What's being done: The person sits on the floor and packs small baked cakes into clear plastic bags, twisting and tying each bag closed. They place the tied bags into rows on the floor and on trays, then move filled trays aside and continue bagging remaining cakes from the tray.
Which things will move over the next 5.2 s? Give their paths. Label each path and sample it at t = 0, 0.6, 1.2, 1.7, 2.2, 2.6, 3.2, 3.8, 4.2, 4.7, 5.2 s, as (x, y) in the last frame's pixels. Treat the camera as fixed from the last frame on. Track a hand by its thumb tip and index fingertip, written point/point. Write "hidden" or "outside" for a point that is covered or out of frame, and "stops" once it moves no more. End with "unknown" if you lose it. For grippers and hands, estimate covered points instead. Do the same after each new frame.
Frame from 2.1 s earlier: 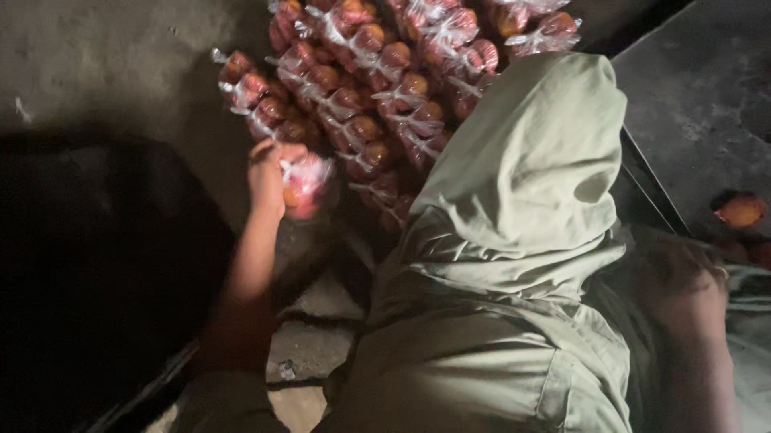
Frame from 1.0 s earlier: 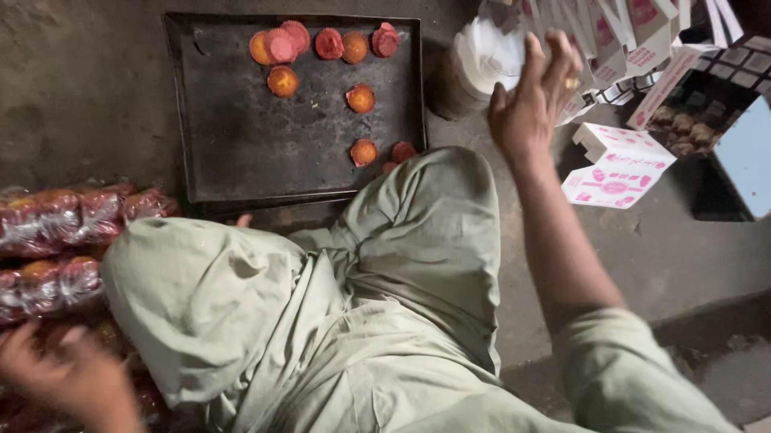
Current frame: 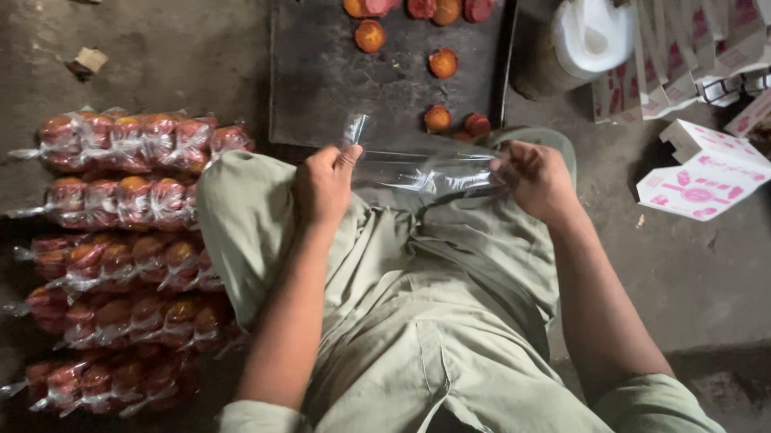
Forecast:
clear plastic bag: (422, 174) (401, 218) (439, 160) (412, 141) (404, 179) (417, 166) (401, 190) (309, 62) (422, 84) (350, 56) (412, 97)
small cake in red paper cup: (477, 124) (477, 124) (477, 124) (477, 124) (477, 124) (477, 124) (461, 120) (447, 116) (447, 121) (449, 128) (450, 138)
small cake in red paper cup: (463, 138) (463, 138) (463, 138) (463, 138) (463, 138) (463, 138) (463, 138) (463, 138) (429, 138) (428, 143) (426, 149)
small cake in red paper cup: hidden hidden hidden hidden hidden hidden hidden hidden hidden (368, 117) (400, 158)
left hand: (355, 148)/(341, 164) (394, 188)/(401, 193) (372, 152)/(386, 152) (347, 133)/(342, 154) (404, 173)/(369, 179) (419, 205)/(413, 189) (369, 193)/(374, 198) (376, 107)/(345, 80) (425, 139)/(414, 96) (353, 105)/(355, 88) (397, 125)/(408, 130)
right hand: (495, 165)/(505, 176) (434, 198)/(418, 162) (476, 162)/(480, 155) (472, 145)/(483, 107) (420, 190)/(432, 197) (444, 172)/(449, 157) (443, 156)/(427, 149) (442, 137)/(449, 108) (425, 136)/(423, 123) (398, 119)/(399, 103) (433, 153)/(458, 135)

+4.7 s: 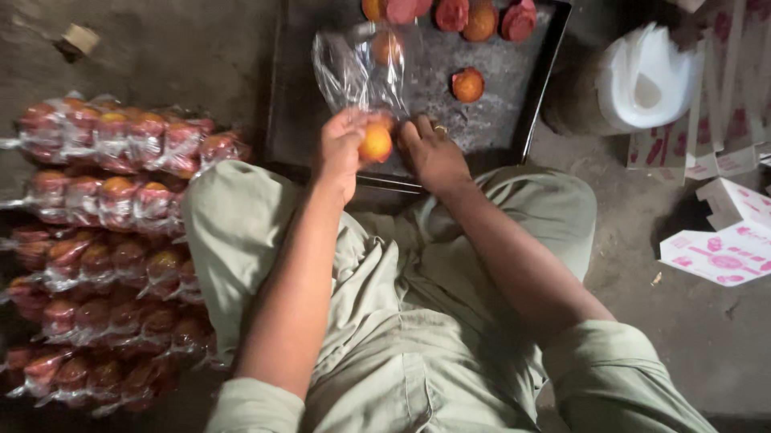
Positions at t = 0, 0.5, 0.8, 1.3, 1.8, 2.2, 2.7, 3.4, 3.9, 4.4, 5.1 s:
clear plastic bag: (361, 72) (425, 130) (425, 157) (415, 169) (409, 190) (417, 225) (501, 183) (296, 72) (287, 56) (297, 64) (434, 194)
small cake in red paper cup: (461, 174) (460, 198) (449, 229) (457, 235) (497, 234) (438, 215) (371, 155) (269, 63) (271, 65) (276, 61) hidden
small cake in red paper cup: (435, 188) (429, 221) (419, 263) (430, 273) (471, 301) (432, 296) hidden hidden (183, 17) (201, 16) hidden
small cake in red paper cup: (375, 141) (403, 194) (404, 225) (416, 237) (445, 239) hidden hidden (240, 45) (252, 66) hidden hidden
golden cake in red paper cup: (467, 84) (467, 84) (467, 84) (467, 84) (467, 84) (467, 84) (467, 84) (462, 83) (415, 66) (427, 104) (448, 172)
golden cake in red paper cup: (381, 136) (381, 136) (381, 136) (381, 136) (381, 136) (381, 136) (381, 136) (381, 136) (380, 67) hidden hidden
left hand: (359, 127)/(364, 106) (404, 160)/(416, 164) (416, 195)/(420, 196) (424, 205)/(439, 202) (379, 189)/(382, 175) (424, 215)/(455, 204) (480, 196)/(495, 180) (265, 76)/(279, 36) (242, 67)/(246, 30) (267, 66)/(270, 32) (425, 194)/(460, 173)
right hand: (408, 145)/(411, 130) (438, 206)/(470, 190) (435, 237)/(465, 223) (426, 247)/(471, 225) (456, 251)/(504, 225) (442, 234)/(433, 214) (446, 192)/(439, 182) (438, 91)/(449, 66) (382, 78)/(401, 55) unknown

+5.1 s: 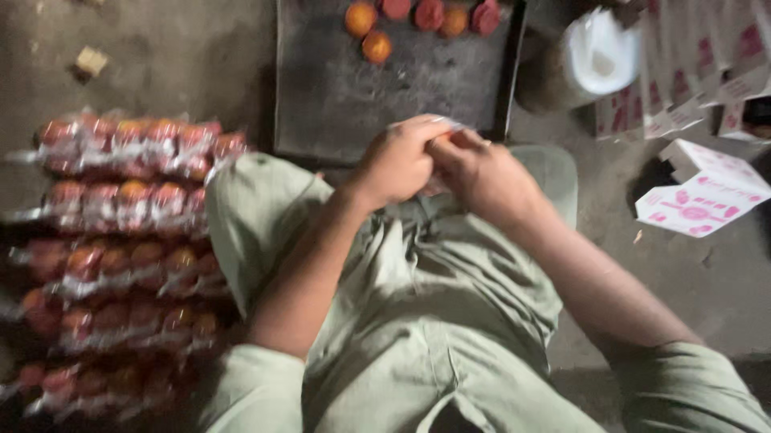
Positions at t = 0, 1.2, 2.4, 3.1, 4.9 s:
clear plastic bag: (436, 150) (519, 219) (500, 203) (500, 214) hidden
left hand: (430, 147)/(457, 126) (535, 259)/(542, 251) (491, 241)/(491, 230) (511, 255)/(540, 214) (140, 308)/(133, 307)
right hand: (444, 171)/(439, 153) (545, 289)/(546, 285) (495, 247)/(497, 213) (521, 262)/(519, 241) (521, 130)/(518, 122)

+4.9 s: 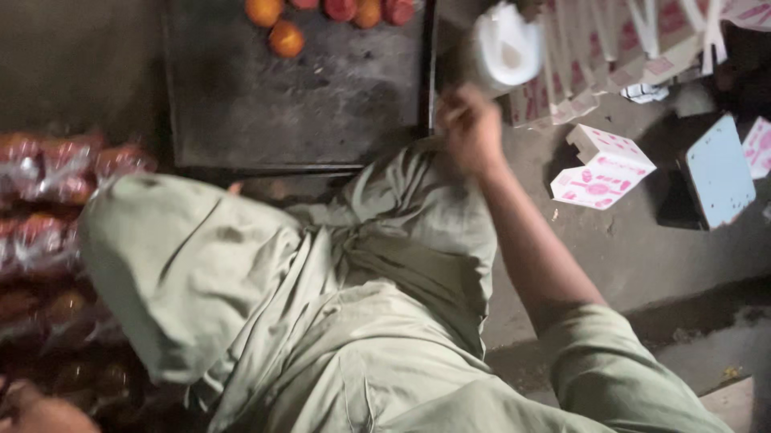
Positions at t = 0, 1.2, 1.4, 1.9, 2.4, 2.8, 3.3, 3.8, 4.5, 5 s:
clear plastic bag: hidden (519, 44) (547, 51) (484, 139) (349, 172) (369, 156) (346, 188) (331, 123) (364, 180) (363, 141)
left hand: (19, 359)/(9, 359) (486, 86)/(505, 63) (486, 83)/(498, 71) (461, 170)/(475, 134) (287, 141)/(286, 167) (330, 143)/(318, 142) (343, 162)/(347, 176) (324, 140)/(318, 150) (353, 165)/(339, 159) (357, 154)/(337, 159)
right hand: (451, 114)/(447, 106) (505, 73)/(523, 75) (568, 83)/(578, 86) (497, 161)/(488, 155) (410, 179)/(409, 168) (410, 168)/(418, 171) (379, 186)/(379, 157) (390, 155)/(401, 152) (375, 183)/(393, 190) (395, 178)/(411, 175)

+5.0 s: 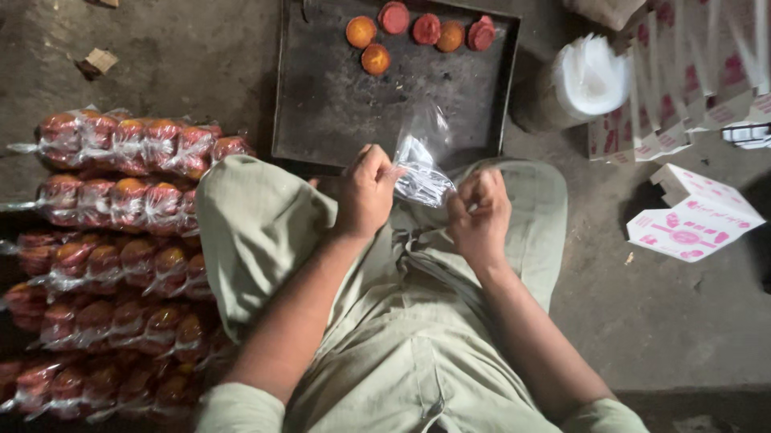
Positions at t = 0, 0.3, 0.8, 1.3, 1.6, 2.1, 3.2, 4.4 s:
clear plastic bag: (422, 162) (450, 196) (413, 177) (222, 22) (304, 70) (382, 76) (431, 140) (422, 195)
golden cake in red paper cup: (376, 59) (376, 59) (376, 59) (372, 63) (391, 129) (375, 152) (395, 203) hidden
golden cake in red paper cup: (361, 31) (361, 31) (361, 31) (357, 31) (392, 102) (399, 133) (410, 196) hidden
small cake in red paper cup: (394, 17) (394, 17) (394, 17) (391, 21) (396, 70) (406, 169) (430, 191) hidden
left hand: (414, 174)/(395, 176) (430, 212)/(429, 182) (382, 155)/(380, 153) (275, 86)/(246, 59) (367, 116)/(355, 91) (380, 130)/(394, 114) (407, 187)/(416, 177) (428, 175)/(460, 165)
right hand: (446, 199)/(463, 198) (469, 195)/(475, 176) (434, 175)/(416, 147) (369, 68)/(350, 26) (378, 129)/(389, 84) (393, 147)/(393, 121) (442, 194)/(439, 180) (433, 201)/(427, 191)

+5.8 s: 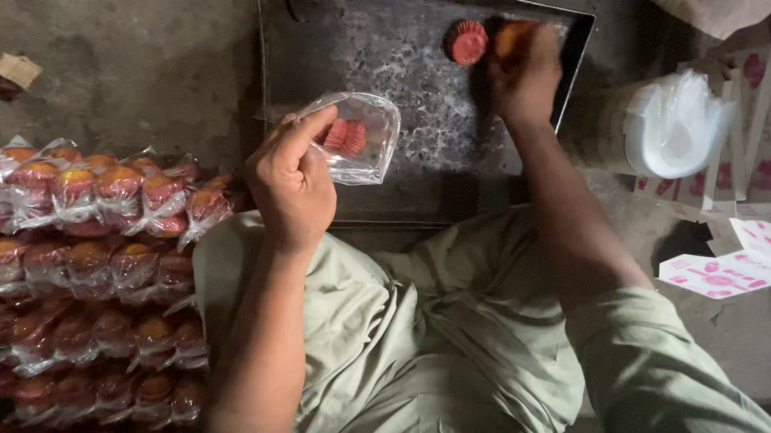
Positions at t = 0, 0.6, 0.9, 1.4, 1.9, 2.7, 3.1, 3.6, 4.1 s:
clear plastic bag: (352, 137) (363, 144) (373, 149) (463, 250) (513, 314) (564, 321) (507, 327) (450, 351) (524, 306)
small cake in red paper cup: (346, 137) (350, 141) (359, 147) hidden hidden hidden hidden hidden hidden
golden cake in red paper cup: (512, 41) (458, 35) (501, 26) hidden hidden hidden hidden hidden hidden
small cake in red paper cup: (538, 36) (472, 20) (517, 14) (493, 247) hidden hidden hidden hidden hidden
left hand: (305, 139)/(327, 107) (320, 143)/(341, 115) (331, 145)/(353, 119) (463, 260)/(505, 241) (632, 367)/(691, 371) (579, 395)/(589, 378) (489, 333)/(496, 321) (419, 353)/(427, 364) (567, 374)/(577, 344)
right hand: (494, 58)/(523, 28) (449, 63)/(472, 30) (471, 51)/(507, 23) (475, 284)/(484, 255) (557, 354)/(549, 336) (569, 405)/(578, 401) (517, 355)/(531, 336) (498, 392)/(487, 353) (554, 350)/(571, 328)

